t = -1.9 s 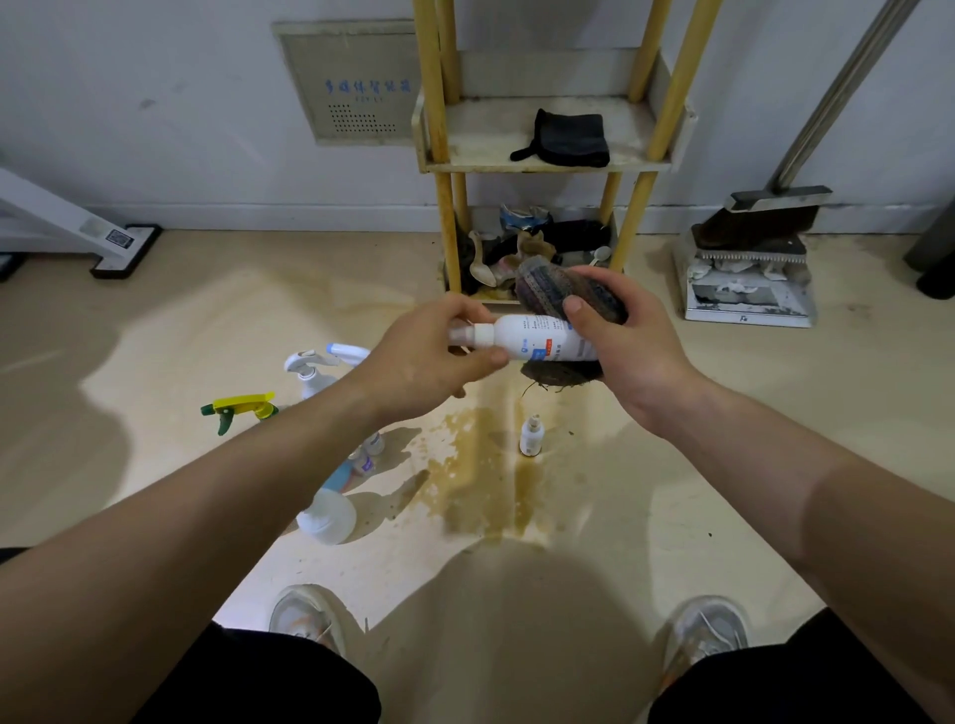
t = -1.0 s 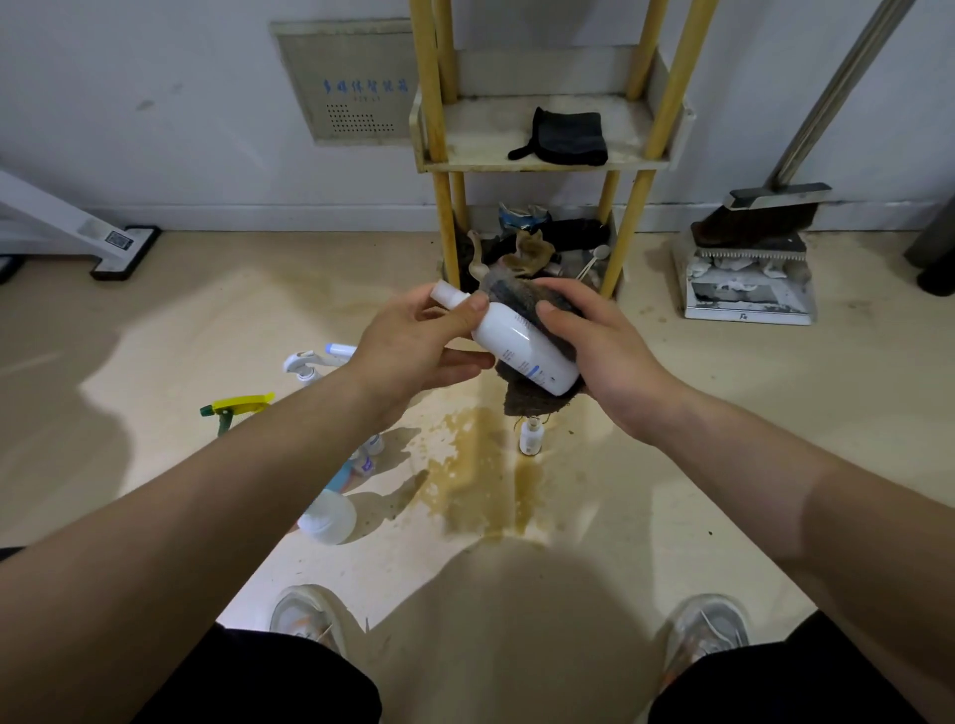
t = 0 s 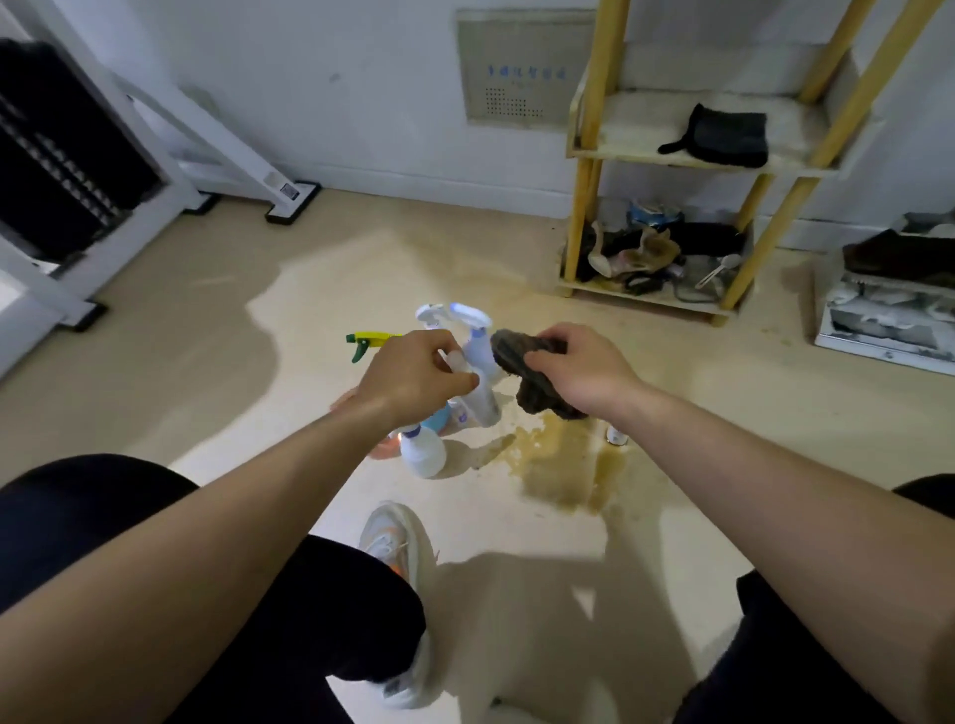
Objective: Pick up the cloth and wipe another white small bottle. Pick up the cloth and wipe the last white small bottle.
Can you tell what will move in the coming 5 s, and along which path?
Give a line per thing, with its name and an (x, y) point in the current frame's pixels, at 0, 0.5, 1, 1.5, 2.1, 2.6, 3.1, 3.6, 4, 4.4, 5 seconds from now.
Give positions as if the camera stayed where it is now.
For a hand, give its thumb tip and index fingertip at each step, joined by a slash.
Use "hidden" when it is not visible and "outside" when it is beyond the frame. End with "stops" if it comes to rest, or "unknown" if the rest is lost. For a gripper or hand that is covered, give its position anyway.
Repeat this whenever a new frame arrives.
dark striped cloth: (530, 373) (468, 438) (495, 453) (561, 444) (683, 474) (695, 413) (685, 320) (673, 272) (703, 285) (676, 270) (674, 326)
small white spray bottle: (475, 394) (432, 469) (432, 486) stops
small white spray bottle: (616, 434) (616, 434) (616, 434) (616, 434) (624, 418) (631, 419) (643, 379) (636, 354) (663, 311) (647, 308) (657, 313)
left hand: (473, 378)/(463, 373) (430, 463)/(425, 454) (430, 481)/(420, 471) (500, 438)/(486, 435) (631, 423)/(630, 403) (636, 407)/(631, 397) (666, 341)/(666, 326) (650, 305)/(650, 287) (656, 267)/(655, 252) (639, 255)/(629, 263) (636, 256)/(646, 258)
right hand: (528, 350)/(526, 352) (469, 428)/(477, 439) (499, 444)/(501, 447) (564, 433)/(568, 440) (691, 467)/(688, 469) (704, 404)/(696, 399) (688, 319)/(677, 304) (672, 268)/(649, 266) (697, 261)/(670, 262) (633, 290)/(646, 250) (691, 282)/(655, 280)

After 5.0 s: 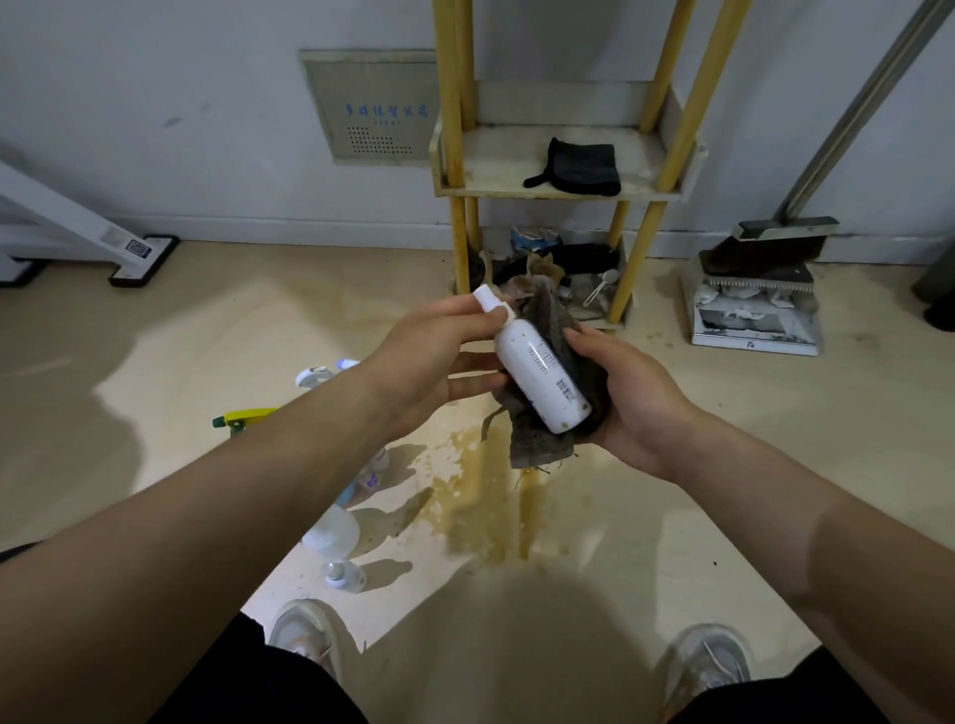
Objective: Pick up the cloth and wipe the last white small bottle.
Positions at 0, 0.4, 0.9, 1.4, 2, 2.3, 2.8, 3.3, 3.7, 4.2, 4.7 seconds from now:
dark striped cloth: (555, 381) (530, 340) (562, 330) (544, 330) (575, 347) (578, 362) (562, 358) (563, 343) (547, 346) (545, 341) (571, 324)
small white spray bottle: (537, 367) (526, 383) (545, 364) (519, 356) (542, 375) (535, 384) (526, 363) (533, 363) (525, 364) (514, 354) (523, 372)
left hand: (504, 314)/(516, 312) (499, 331)/(502, 343) (523, 351)/(532, 320) (532, 350)/(510, 322) (551, 363)/(553, 324) (534, 374)/(546, 328) (546, 362)/(539, 302) (533, 367)/(542, 345) (514, 352)/(514, 346) (533, 359)/(499, 338) (551, 359)/(529, 334)
right hand: (564, 333)/(529, 334) (533, 346)/(518, 317) (561, 335)/(543, 318) (553, 340)/(540, 301) (586, 310)/(565, 293) (578, 320)/(545, 322) (564, 330)/(535, 309) (565, 344)/(554, 306) (556, 356)/(539, 308) (546, 355)/(537, 302) (562, 329)/(564, 305)

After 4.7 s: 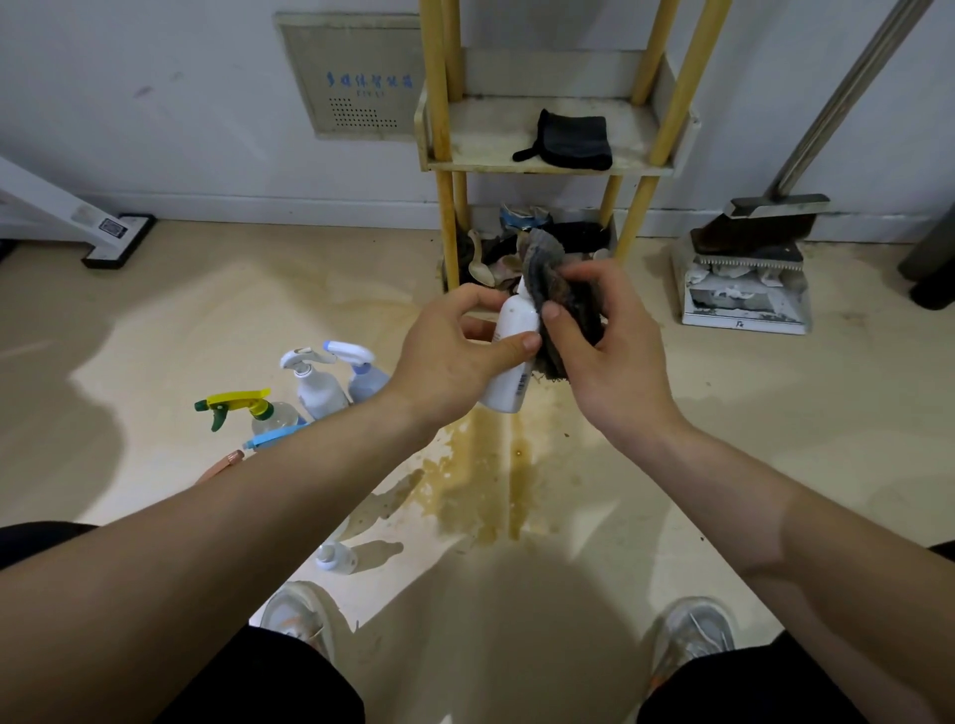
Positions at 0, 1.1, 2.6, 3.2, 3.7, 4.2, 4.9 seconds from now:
dark striped cloth: (561, 299) (546, 320) (542, 327) (532, 330) (543, 342) (519, 346) (452, 350)
small white spray bottle: (512, 349) (506, 319) (500, 316) (502, 316) (503, 299) (483, 307) (402, 307)
left hand: (540, 335)/(517, 310) (508, 320)/(508, 275) (481, 298)/(496, 292) (479, 301)/(501, 304) (503, 286)/(509, 291) (464, 287)/(469, 295) (405, 296)/(407, 292)
right hand: (551, 304)/(554, 279) (538, 321)/(529, 308) (540, 330)/(520, 294) (547, 327)/(521, 279) (548, 328)/(537, 283) (529, 335)/(506, 280) (468, 369)/(432, 319)

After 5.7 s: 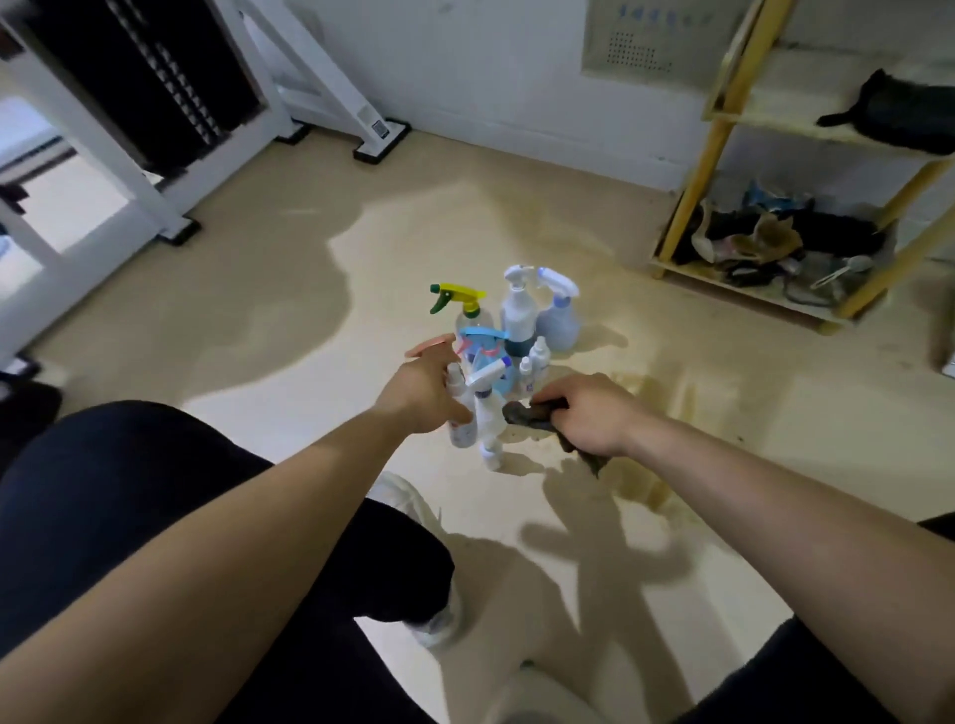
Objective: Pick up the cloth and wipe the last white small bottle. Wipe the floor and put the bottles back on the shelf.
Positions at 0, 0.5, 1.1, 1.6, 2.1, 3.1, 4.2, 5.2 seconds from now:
dark striped cloth: (543, 418) (537, 446) (556, 436) (636, 435) (671, 444) (626, 455) (643, 445) (724, 503)
small white spray bottle: (461, 409) (461, 440) (462, 450) stops
left hand: (471, 419)/(461, 375) (466, 454)/(460, 429) (460, 447)/(444, 428) (599, 413)/(602, 407) (656, 369)/(659, 393) (609, 405)/(613, 408) (580, 399)/(586, 404) (568, 452)/(575, 457)
right hand: (561, 409)/(529, 417) (556, 442)/(545, 456) (559, 419)/(548, 395) (639, 428)/(653, 437) (693, 402)/(702, 406) (648, 442)/(657, 418) (635, 442)/(638, 415) (679, 516)/(707, 494)

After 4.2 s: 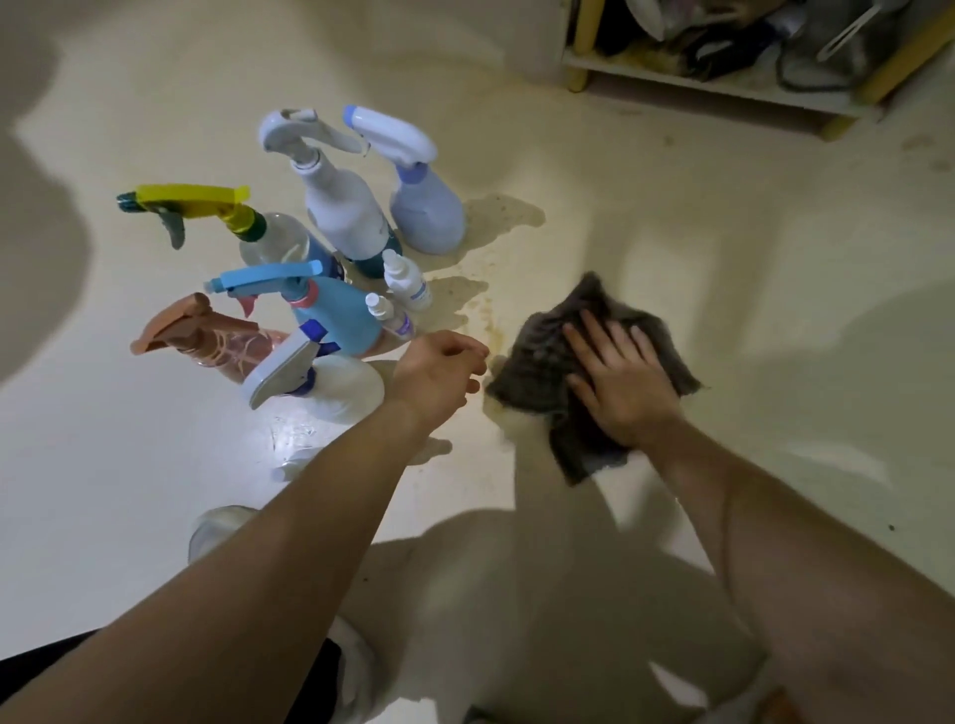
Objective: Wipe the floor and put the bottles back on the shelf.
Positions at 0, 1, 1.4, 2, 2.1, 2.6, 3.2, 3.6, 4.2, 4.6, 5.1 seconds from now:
dark striped cloth: (585, 376) (704, 437) (514, 523) (476, 504) (442, 508) (338, 460) (442, 286) (470, 308) (508, 338) (619, 314) outside
small white spray bottle: (353, 460) (353, 460) (353, 460) (353, 460) (353, 460) (343, 462) (462, 328) (441, 326) (466, 340) (576, 321) outside
small white spray bottle: (295, 466) (295, 466) (295, 466) (295, 466) (295, 466) (315, 475) (440, 435) (434, 382) (445, 382) hidden hidden
small bottle with purple label: (389, 316) (389, 316) (389, 316) (389, 316) (389, 316) (389, 316) (389, 316) (420, 322) (469, 330) (503, 336) (803, 102)
small white bottle: (406, 281) (406, 281) (406, 281) (406, 281) (406, 281) (406, 281) (406, 281) (422, 289) (447, 303) (562, 281) outside
left hand: (475, 348)/(488, 351) (471, 439)/(483, 445) (486, 495)/(491, 475) (383, 540)/(374, 554) (308, 538)/(295, 562) (317, 487)/(306, 465) (418, 385)/(408, 375) (393, 337)/(353, 269) (420, 365)/(418, 320) (492, 286)/(469, 281) outside
right hand: (574, 376)/(574, 330) (644, 465)/(678, 425) (531, 486)/(512, 463) (469, 494)/(446, 462) (436, 471)/(384, 460) (331, 464)/(332, 440) (432, 306)/(442, 284) (393, 296)/(395, 277) (445, 318)/(463, 304) (562, 297)/(580, 274) outside

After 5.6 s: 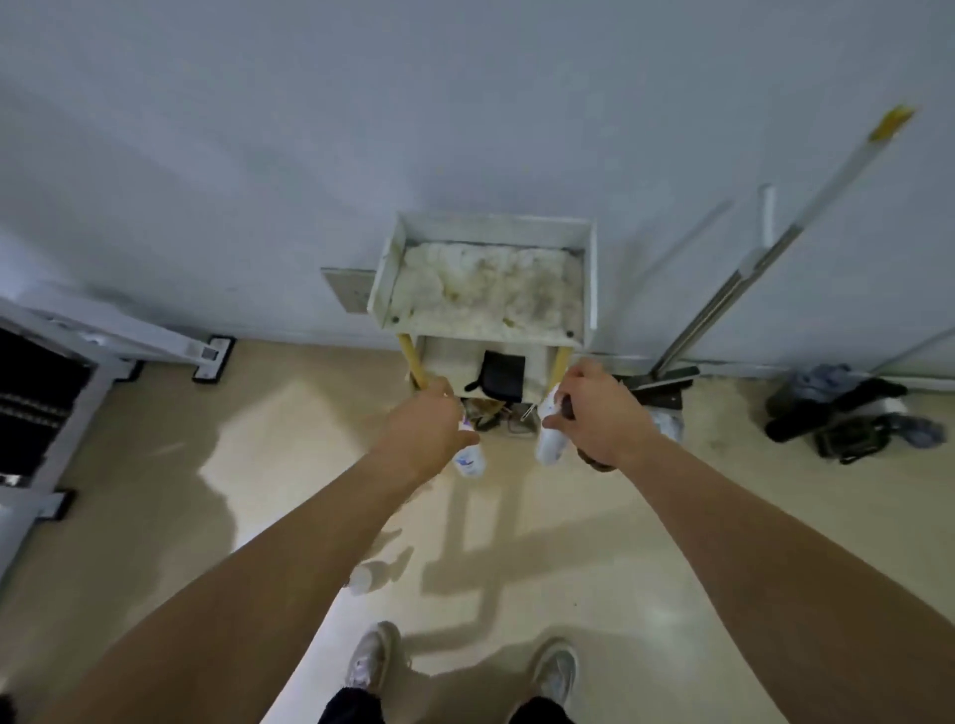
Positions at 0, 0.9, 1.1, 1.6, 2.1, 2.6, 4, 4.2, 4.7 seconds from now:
dark striped cloth: (585, 445) (571, 230) (573, 232) (577, 239) (578, 241) (584, 239) (381, 564) (355, 576) hidden
small white spray bottle: (551, 440) (557, 250) (564, 250) (569, 252) (568, 248) (570, 243) hidden hidden hidden
small bottle with purple label: (469, 454) (515, 262) (531, 261) (549, 255) (546, 251) (546, 240) hidden hidden hidden
small white bottle: (549, 406) (561, 221) (565, 225) (568, 229) (569, 222) (569, 218) hidden hidden hidden
left hand: (475, 429)/(453, 417) (520, 247)/(510, 242) (534, 244)/(529, 242) (547, 244)/(540, 240) (550, 240)/(545, 232) (550, 245)/(541, 223) (270, 568)/(264, 556) (273, 586)/(270, 577) (303, 570)/(300, 565)
right hand: (547, 418)/(563, 411) (556, 237)/(569, 234) (562, 236)/(571, 232) (570, 236)/(574, 233) (576, 242)/(575, 232) (578, 244)/(577, 220) (353, 544)/(342, 534) (343, 563)/(330, 556) (344, 567)/(336, 563)

